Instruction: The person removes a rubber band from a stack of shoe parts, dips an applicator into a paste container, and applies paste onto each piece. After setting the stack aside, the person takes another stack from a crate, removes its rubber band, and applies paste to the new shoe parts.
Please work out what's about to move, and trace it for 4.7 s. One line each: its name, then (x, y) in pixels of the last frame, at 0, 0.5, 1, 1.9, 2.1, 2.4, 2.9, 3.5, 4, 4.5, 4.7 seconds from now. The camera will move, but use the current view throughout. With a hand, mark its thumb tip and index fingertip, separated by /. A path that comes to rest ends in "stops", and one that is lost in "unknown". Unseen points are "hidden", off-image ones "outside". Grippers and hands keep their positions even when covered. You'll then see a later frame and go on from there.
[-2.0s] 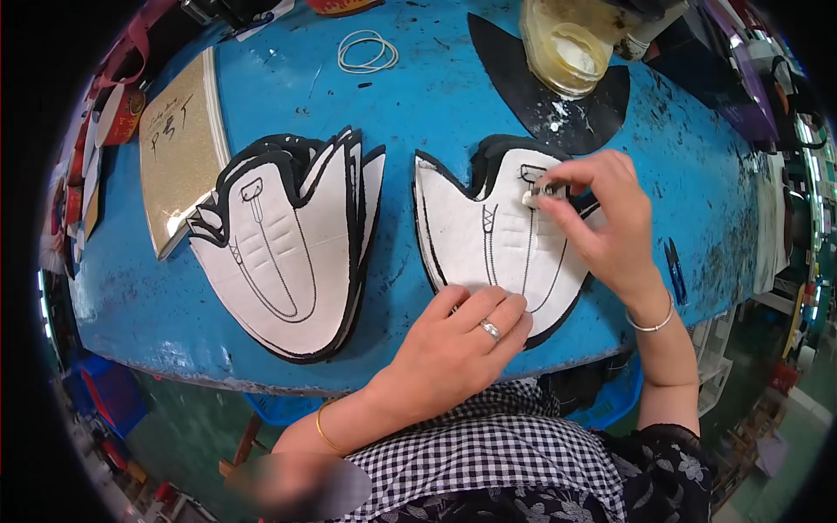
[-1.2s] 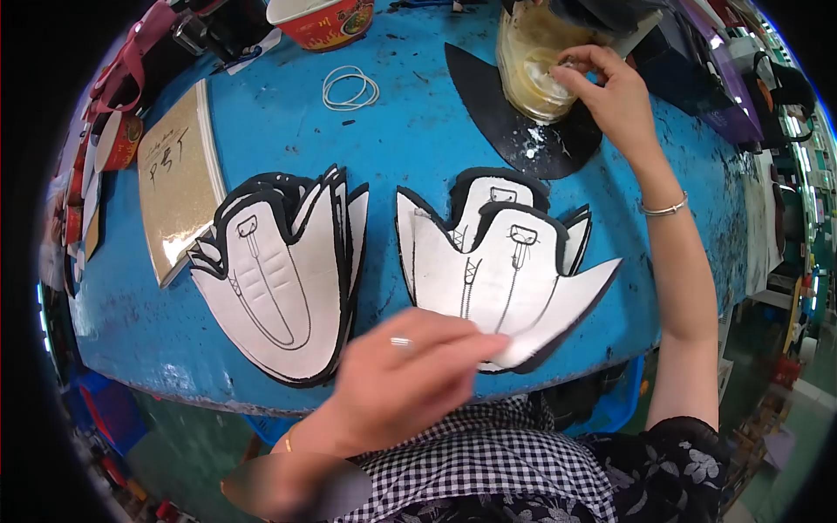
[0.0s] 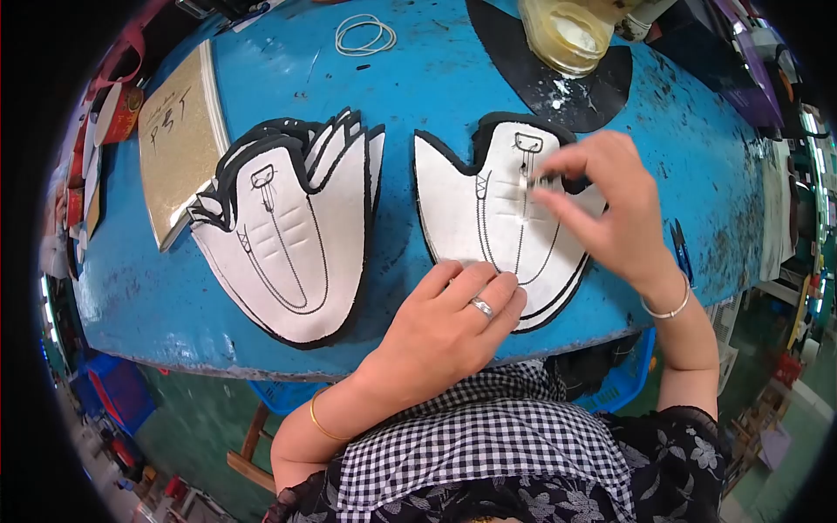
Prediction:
metal clip paste applicator: (539, 182) (598, 183) (536, 213) (587, 22) (587, 25) (610, 48) (539, 173) (597, 171) (535, 227) (536, 249) (607, 83)
white and black shoe upper: (510, 225) (406, 277) (273, 229) (273, 229) hidden hidden hidden hidden hidden hidden hidden
white and black shoe upper: hidden (520, 190) (520, 190) (409, 271) (256, 236) (256, 229) (256, 229) (256, 229) hidden hidden hidden
white and black shoe upper: hidden hidden hidden (518, 218) (518, 218) (518, 218) (518, 218) (446, 289) (270, 243) stops
left hand: (498, 324)/(516, 293) (411, 401)/(442, 389) (500, 347)/(523, 310) (414, 410)/(450, 396) (319, 336)/(298, 304) (461, 363)/(474, 336) (511, 325)/(526, 295) (442, 397)/(486, 383) (497, 363)/(519, 323) (503, 336)/(524, 312) (500, 334)/(526, 314)
right hand: (538, 196)/(549, 169) (596, 188)/(601, 166) (535, 224)/(544, 199) (579, 23)/(586, 11) (588, 27)/(594, 14) (622, 58)/(627, 45) (541, 181)/(548, 156) (602, 171)/(606, 156) (537, 244)/(541, 219) (543, 242)/(549, 219) (608, 84)/(610, 73)

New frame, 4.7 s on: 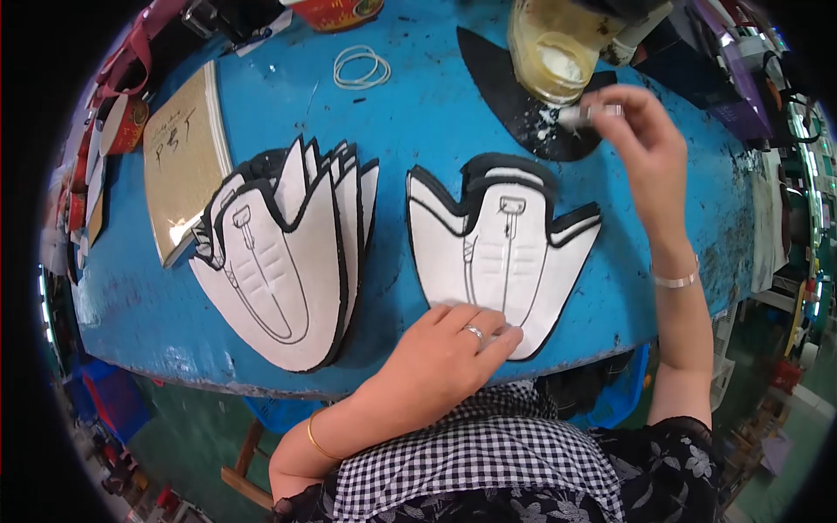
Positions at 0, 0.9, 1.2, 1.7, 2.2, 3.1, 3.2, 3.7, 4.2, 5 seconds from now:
metal clip paste applicator: (587, 115) (555, 181) (520, 220) (570, 212) (538, 233) (598, 75) (592, 57) (584, 65) (514, 240) (584, 191)
white and black shoe upper: (504, 268) (267, 253) (267, 253) (267, 253) hidden hidden hidden hidden hidden hidden
white and black shoe upper: hidden (494, 256) (494, 256) (492, 266) (269, 247) (269, 247) (269, 247) hidden hidden hidden
white and black shoe upper: hidden hidden hidden hidden (498, 252) (484, 294) (463, 323) (253, 249) stops
white and black shoe upper: hidden hidden hidden hidden hidden (495, 248) (495, 248) (495, 248) (495, 248) (473, 315)
left hand: (487, 356)/(511, 337) (462, 369)/(477, 345) (481, 359)/(495, 325) (487, 343)/(507, 315) (346, 349)/(333, 316) (478, 374)/(513, 347) (456, 412)/(507, 392) (388, 375)/(395, 354) (485, 354)/(496, 321) (477, 400)/(517, 380)
right hand: (588, 116)/(591, 105) (562, 183)/(566, 169) (518, 228)/(529, 207) (571, 216)/(577, 199) (537, 243)/(546, 222) (603, 79)/(603, 66) (600, 57)/(600, 46) (591, 69)/(597, 55) (517, 247)/(522, 225) (593, 188)/(591, 175)

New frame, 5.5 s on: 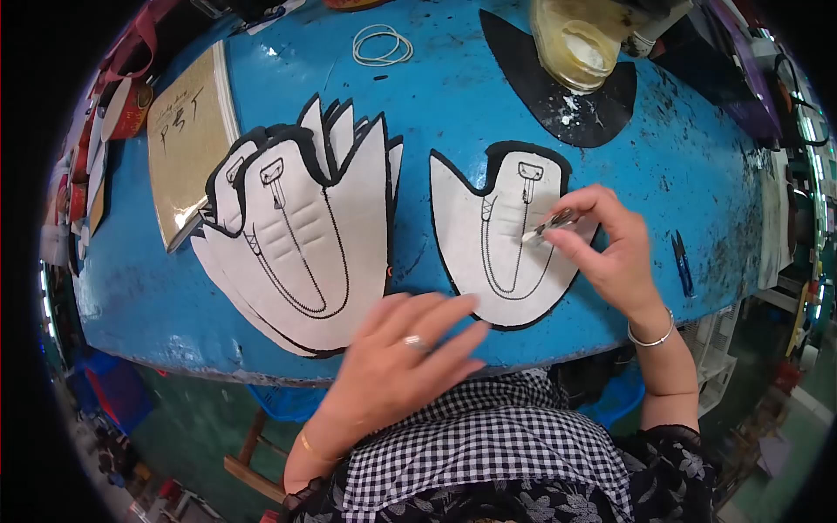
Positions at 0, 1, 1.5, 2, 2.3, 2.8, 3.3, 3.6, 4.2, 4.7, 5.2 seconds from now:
metal clip paste applicator: (547, 228) (621, 80) (606, 87) stops
white and black shoe upper: (513, 238) (528, 287) (287, 245) (267, 261) (274, 260) (292, 272) (411, 376) (723, 289) (748, 177) (750, 197) (750, 197)
left hand: (464, 361)/(475, 329) (527, 364)/(562, 339) (324, 355)/(290, 301) (197, 310)/(214, 264) (228, 270)/(247, 247) (255, 311)/(232, 241) (353, 377)/(319, 279) outside/(547, 406) unknown
right hand: (546, 238)/(555, 215) (635, 89)/(630, 78) (632, 109)/(637, 94) (346, 267)/(373, 177) (348, 272)/(378, 181) (354, 320)/(393, 171) (459, 394)/(461, 275) (726, 282)/(701, 244) (753, 186)/(744, 180) (692, 345)/(695, 333) (589, 347)/(593, 341)

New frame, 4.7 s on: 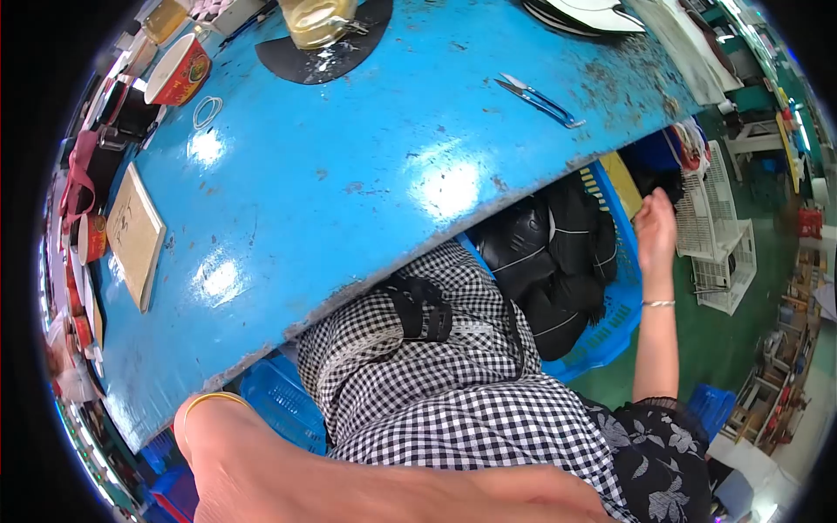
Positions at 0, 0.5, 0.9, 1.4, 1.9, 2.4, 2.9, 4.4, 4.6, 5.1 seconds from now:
stack of white and black shoe uppers: hidden (606, 246) (606, 246) (606, 246) (614, 240) (619, 236) (645, 317) (536, 331) (522, 316) (500, 328)
white rubber band: hidden hidden hidden hidden hidden hidden hidden (499, 374) (599, 336) (457, 203)
white and black shoe upper: hidden hidden hidden hidden hidden hidden (607, 298) (469, 290) (487, 299) (475, 333)
right hand: (658, 201)/(656, 189) (568, 270)/(570, 263) (563, 269)/(569, 260) (584, 260)/(610, 240) (599, 250)/(619, 239) (601, 249)/(620, 238) (630, 322)/(615, 303) (534, 410)/(545, 408) (640, 377)/(630, 386) (604, 251)/(602, 249)

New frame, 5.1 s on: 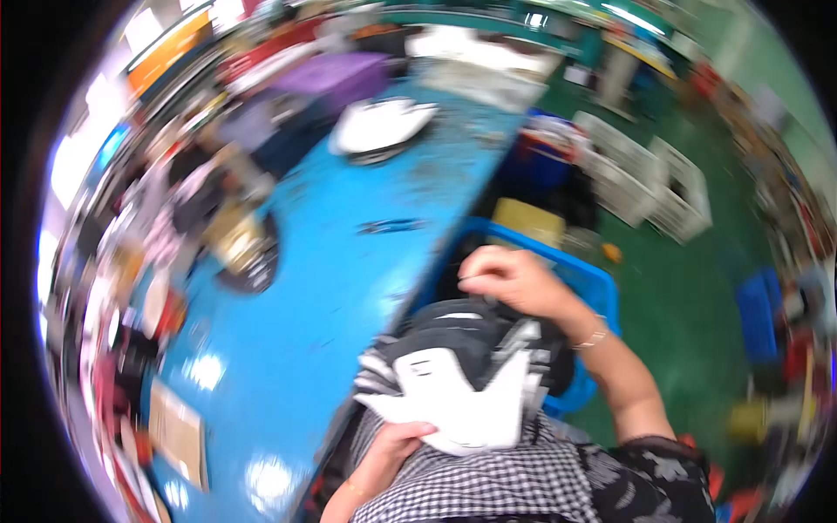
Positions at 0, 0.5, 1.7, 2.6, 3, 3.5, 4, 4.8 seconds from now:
metal clip paste applicator: (258, 246) (258, 246) (258, 246) (239, 227) (238, 234) (230, 249) (247, 368) (241, 305)
stack of white and black shoe uppers: (451, 386) (375, 409) (273, 379) (263, 367) stops
white rubber band: (374, 324) (260, 301) (228, 316) stops
white and black shoe upper: (451, 403) (395, 420) (285, 386) (278, 369) (278, 369) (278, 369) (278, 369) (238, 407)
left hand: (426, 431)/(436, 394) (378, 457)/(368, 418) (264, 409)/(259, 393) (267, 399)/(222, 379) (324, 419)/(305, 390) (320, 420)/(296, 397) (319, 420)/(296, 398) (270, 445)/(252, 426)
right hand: (467, 288)/(471, 288) (233, 294)/(236, 295) (277, 378)/(272, 336) (243, 221)/(245, 218) (238, 238)/(238, 229) (234, 245)/(232, 237) (260, 365)/(247, 353) (248, 295)/(245, 289)

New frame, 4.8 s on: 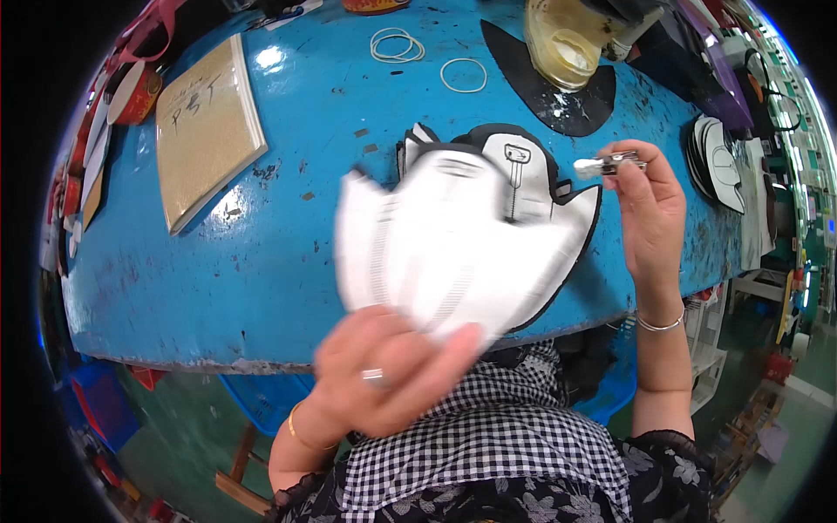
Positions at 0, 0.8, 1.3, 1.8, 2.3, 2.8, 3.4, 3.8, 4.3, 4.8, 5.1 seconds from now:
metal clip paste applicator: (608, 165) (521, 182) (591, 45) (607, 57) (517, 178) (589, 167) (571, 179) (406, 126) (246, 145) (245, 174) (372, 35)
white and black shoe upper: (445, 255) (300, 233) (300, 233) hidden hidden hidden hidden hidden hidden hidden hidden
white and black shoe upper: (523, 183) (523, 183) (476, 247) (285, 232) stops
white and black shoe upper: hidden hidden (499, 229) (499, 229) (499, 229) (492, 237) (285, 230) (185, 259) (196, 262) (187, 264) (140, 266)
white and black shoe upper: hidden hidden hidden hidden hidden hidden (346, 225) (302, 226) (302, 226) (286, 237) (312, 129)
left hand: (440, 349)/(468, 327) (499, 340)/(512, 307) (461, 359)/(502, 338) (434, 350)/(453, 319) (492, 341)/(508, 300) (480, 326)/(512, 296) (271, 303)/(258, 275) (181, 317)/(150, 296) (188, 304)/(159, 284) (176, 304)/(151, 279) (123, 321)/(99, 306)
right hand: (617, 165)/(609, 144) (521, 206)/(532, 175) (592, 45)/(597, 36) (619, 55)/(613, 53) (521, 196)/(529, 168) (595, 178)/(599, 156) (589, 190)/(583, 168) (466, 100)/(426, 99) (250, 130)/(259, 136) (254, 159)/(266, 156) outside/(394, 4)

